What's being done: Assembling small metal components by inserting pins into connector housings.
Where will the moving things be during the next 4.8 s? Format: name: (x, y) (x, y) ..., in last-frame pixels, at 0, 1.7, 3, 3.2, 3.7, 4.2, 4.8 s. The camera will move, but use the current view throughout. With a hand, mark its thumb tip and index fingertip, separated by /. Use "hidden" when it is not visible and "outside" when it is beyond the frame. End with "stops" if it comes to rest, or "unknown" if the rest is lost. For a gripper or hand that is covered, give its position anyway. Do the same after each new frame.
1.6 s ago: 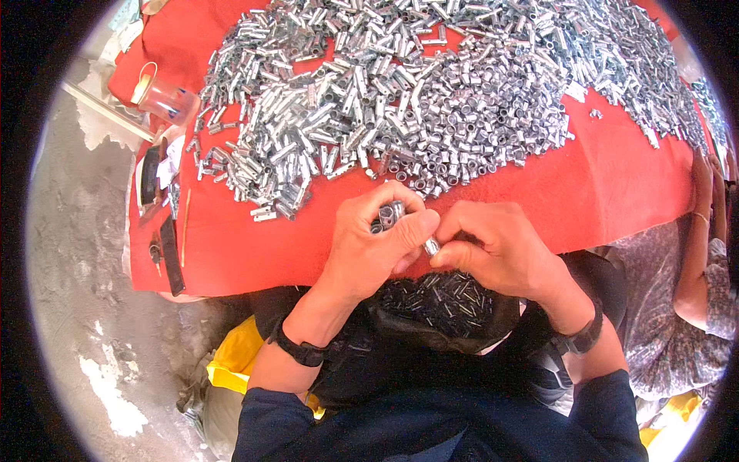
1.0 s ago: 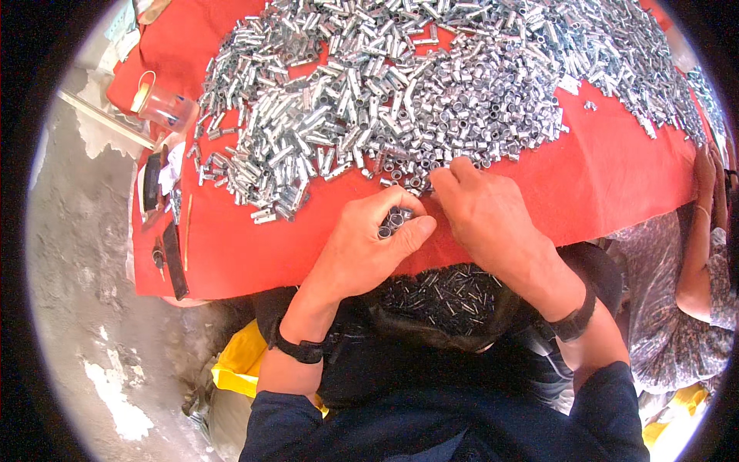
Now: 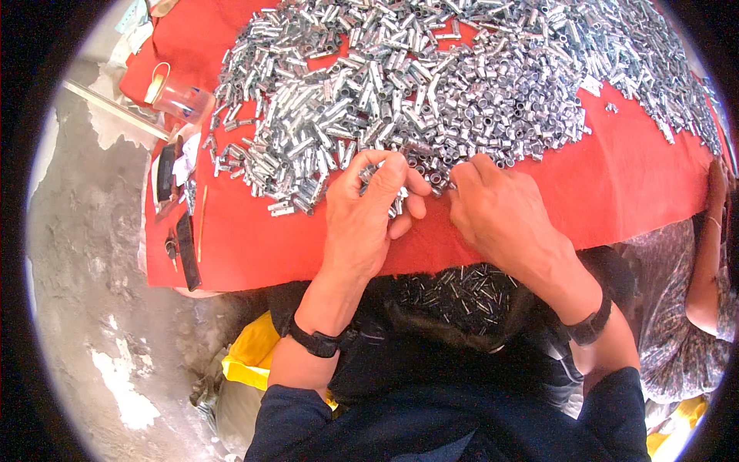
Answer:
bunch of silver connector housings: (383, 189) (377, 187) (398, 191) (400, 195) (409, 207) (407, 197) (389, 188)
small silver metal sleeve: hidden hidden hidden hidden (458, 188) (447, 197) (436, 215)
left hand: (397, 157)/(408, 166) (404, 156)/(413, 186) (429, 193)/(436, 186) (432, 197)/(438, 189) (442, 210)/(444, 185) (439, 200)/(430, 190) (419, 183)/(409, 174)
right hand: (469, 201)/(468, 190) (438, 207)/(440, 198) (488, 188)/(486, 179) (486, 197)/(485, 184) (462, 196)/(463, 192) (456, 204)/(454, 202) (444, 224)/(448, 219)

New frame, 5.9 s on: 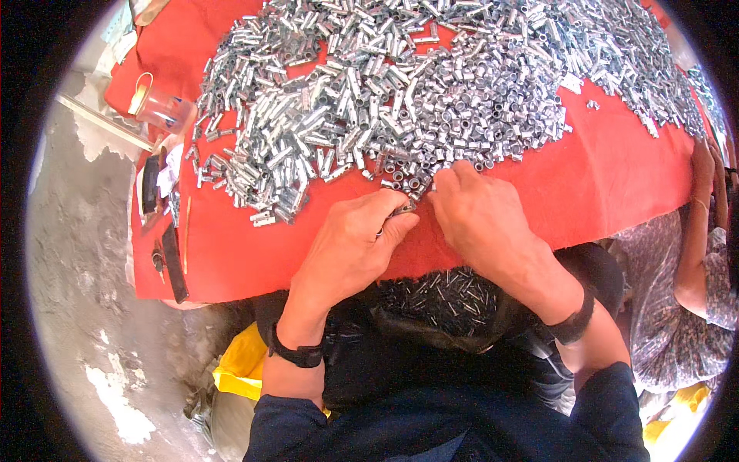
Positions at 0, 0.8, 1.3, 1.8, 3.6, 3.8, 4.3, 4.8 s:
bunch of silver connector housings: (396, 214) (385, 225) (389, 272) (386, 241) (391, 187) (373, 191) (370, 191) (374, 200)
small silver metal sleeve: hidden (428, 209) (438, 274) (432, 223) hidden hidden hidden hidden
small silver metal sleeve: hidden hidden hidden hidden (445, 203) (433, 206) (424, 208) (423, 203)
left hand: (412, 223)/(404, 206) (420, 224)/(412, 203) (429, 285)/(430, 270) (423, 234)/(414, 220) (411, 187)/(417, 174) (404, 183)/(411, 171) (399, 172)/(398, 182) (409, 179)/(406, 193)
right hand: (444, 199)/(449, 190) (439, 215)/(439, 210) (445, 287)/(452, 266) (440, 231)/(444, 228) (450, 211)/(457, 206) (445, 215)/(443, 209) (432, 219)/(431, 205) (432, 210)/(434, 204)

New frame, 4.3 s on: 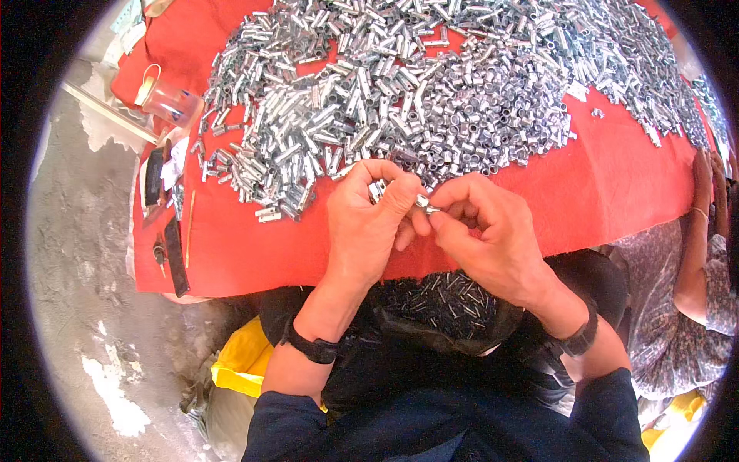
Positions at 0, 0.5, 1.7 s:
bunch of silver connector housings: (379, 191) (382, 200) (399, 208)
left hand: (408, 173)/(406, 183) (417, 181)/(414, 194) (412, 224)/(412, 194)
right hand: (439, 220)/(438, 207) (439, 211)/(441, 206) (486, 188)/(489, 179)

